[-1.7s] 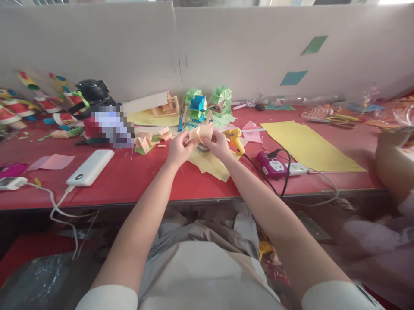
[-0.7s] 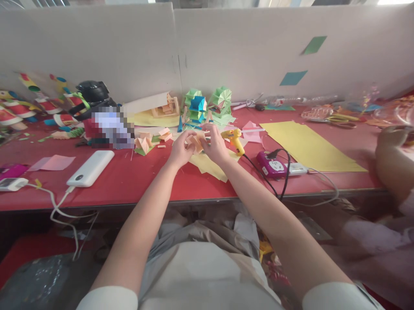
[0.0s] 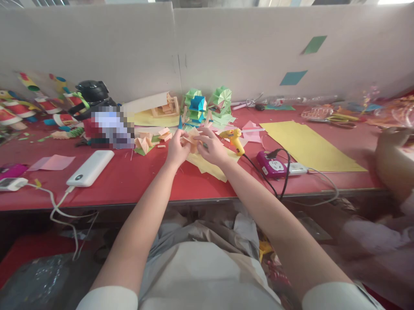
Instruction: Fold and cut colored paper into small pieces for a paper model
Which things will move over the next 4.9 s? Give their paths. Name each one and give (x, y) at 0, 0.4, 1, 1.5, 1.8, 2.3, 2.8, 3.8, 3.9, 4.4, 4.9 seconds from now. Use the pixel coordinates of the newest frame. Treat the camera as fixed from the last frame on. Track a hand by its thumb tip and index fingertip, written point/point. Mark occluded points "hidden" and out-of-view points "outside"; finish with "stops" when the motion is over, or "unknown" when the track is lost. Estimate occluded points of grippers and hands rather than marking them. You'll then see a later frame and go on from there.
left hand: (188, 144)/(188, 138) (189, 144)/(190, 135) (191, 142)/(191, 132) (192, 139)/(192, 133) (192, 138)/(193, 133) (190, 139)/(193, 134) (192, 141)/(194, 135) (194, 143)/(197, 138) (198, 142)/(197, 138) (195, 143)/(197, 138) (188, 141)/(192, 137)
right hand: (198, 142)/(192, 142) (197, 142)/(191, 142) (194, 143)/(193, 142) (194, 142)/(193, 143) (196, 142)/(194, 143) (196, 143)/(194, 143) (196, 142)/(196, 144) (196, 143)/(201, 145) stops

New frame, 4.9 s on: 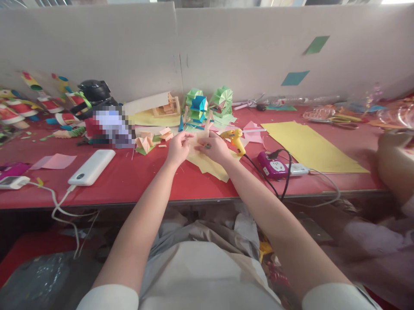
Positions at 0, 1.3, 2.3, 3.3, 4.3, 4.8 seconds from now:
peach paper square: (195, 141) (195, 136) (198, 135) (201, 135) stops
right hand: (195, 146)/(200, 147) (197, 137)/(199, 136) (200, 134)/(204, 137) (204, 132)/(208, 136) (198, 137)/(203, 136) (198, 136)/(203, 137)

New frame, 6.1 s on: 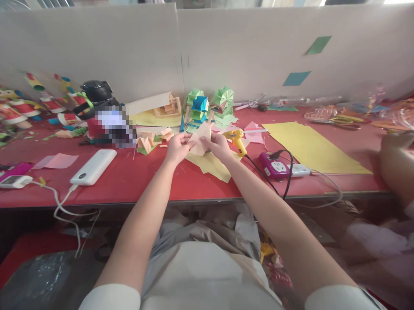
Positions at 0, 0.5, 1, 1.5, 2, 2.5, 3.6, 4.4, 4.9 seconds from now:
peach paper square: (201, 139) (198, 139) (196, 138) (194, 138) (198, 138) (197, 137) (191, 140) (194, 138) (197, 141)
left hand: (198, 142)/(194, 137) (195, 143)/(196, 140) (193, 141)/(192, 140) (191, 141)/(190, 140) (198, 141)/(196, 138) (197, 140)/(194, 136) (188, 142)/(184, 134) (196, 145)/(190, 136) (201, 149)/(198, 140)
right hand: (200, 137)/(202, 141) (198, 137)/(205, 143) (197, 137)/(207, 146) (199, 138)/(207, 148) (197, 140)/(202, 147) (199, 137)/(203, 147) (194, 151)/(193, 144) (206, 138)/(204, 136) (197, 142)/(198, 141)

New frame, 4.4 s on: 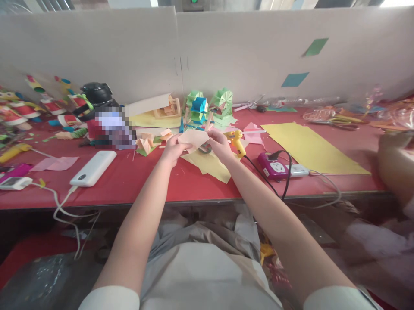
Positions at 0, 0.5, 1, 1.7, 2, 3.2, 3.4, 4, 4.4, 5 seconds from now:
left hand: (195, 146)/(189, 137) (200, 150)/(197, 141) (197, 139)/(195, 143) (189, 138)/(190, 139) (186, 136)/(187, 136) (199, 144)/(197, 146) (196, 141)/(193, 143) (197, 144)/(191, 143) (200, 141)/(196, 143) (202, 144)/(196, 144)
right hand: (205, 139)/(203, 137) (196, 143)/(197, 142) (198, 142)/(197, 142) (200, 143)/(199, 144) (202, 144)/(196, 143) (198, 141)/(196, 141) (201, 138)/(202, 134) (197, 142)/(201, 145) (199, 142)/(201, 144) (201, 141)/(200, 142)

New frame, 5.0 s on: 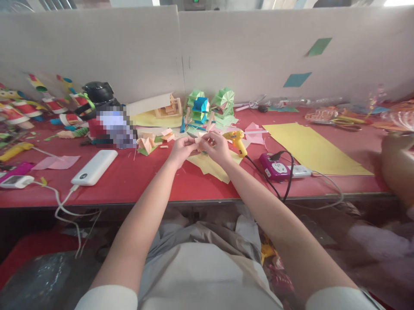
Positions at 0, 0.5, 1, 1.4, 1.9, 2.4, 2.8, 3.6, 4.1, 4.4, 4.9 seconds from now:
left hand: (203, 144)/(197, 144) (203, 143)/(198, 144) (203, 145)/(199, 144) (202, 142)/(197, 145) (197, 139)/(195, 140) (195, 136)/(195, 140) (194, 133)/(192, 140) (194, 133)/(191, 138) (194, 135)/(192, 138) (196, 139)/(194, 142) (200, 143)/(197, 137)
right hand: (203, 141)/(202, 142) (200, 140)/(199, 142) (200, 140)/(198, 142) (199, 142)/(197, 143) (196, 143)/(193, 143) (196, 144)/(191, 143) (204, 134)/(210, 128) (198, 140)/(202, 143) (199, 139)/(203, 143) (204, 133)/(207, 141) (197, 140)/(203, 144)

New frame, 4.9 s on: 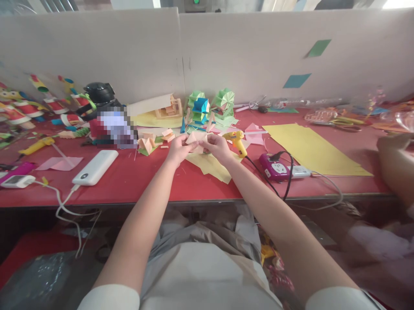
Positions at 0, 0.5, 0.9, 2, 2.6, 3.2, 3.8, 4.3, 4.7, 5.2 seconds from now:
peach paper square: (197, 140) (196, 145) (197, 146) (198, 148) (200, 145) (200, 144) (195, 145) (195, 147) stops
left hand: (201, 143)/(197, 138) (201, 144)/(196, 138) (201, 146)/(198, 141) (203, 146)/(196, 140) (206, 150)/(200, 142) (206, 151)/(201, 143) (200, 143)/(194, 139) stops
right hand: (198, 140)/(203, 144) (199, 140)/(201, 147) (201, 138)/(201, 144) (200, 140)/(200, 145) (204, 134)/(206, 140) (205, 133)/(206, 138) (199, 140)/(200, 146) (197, 142)/(201, 148) (196, 145)/(201, 150) (198, 142)/(202, 147)

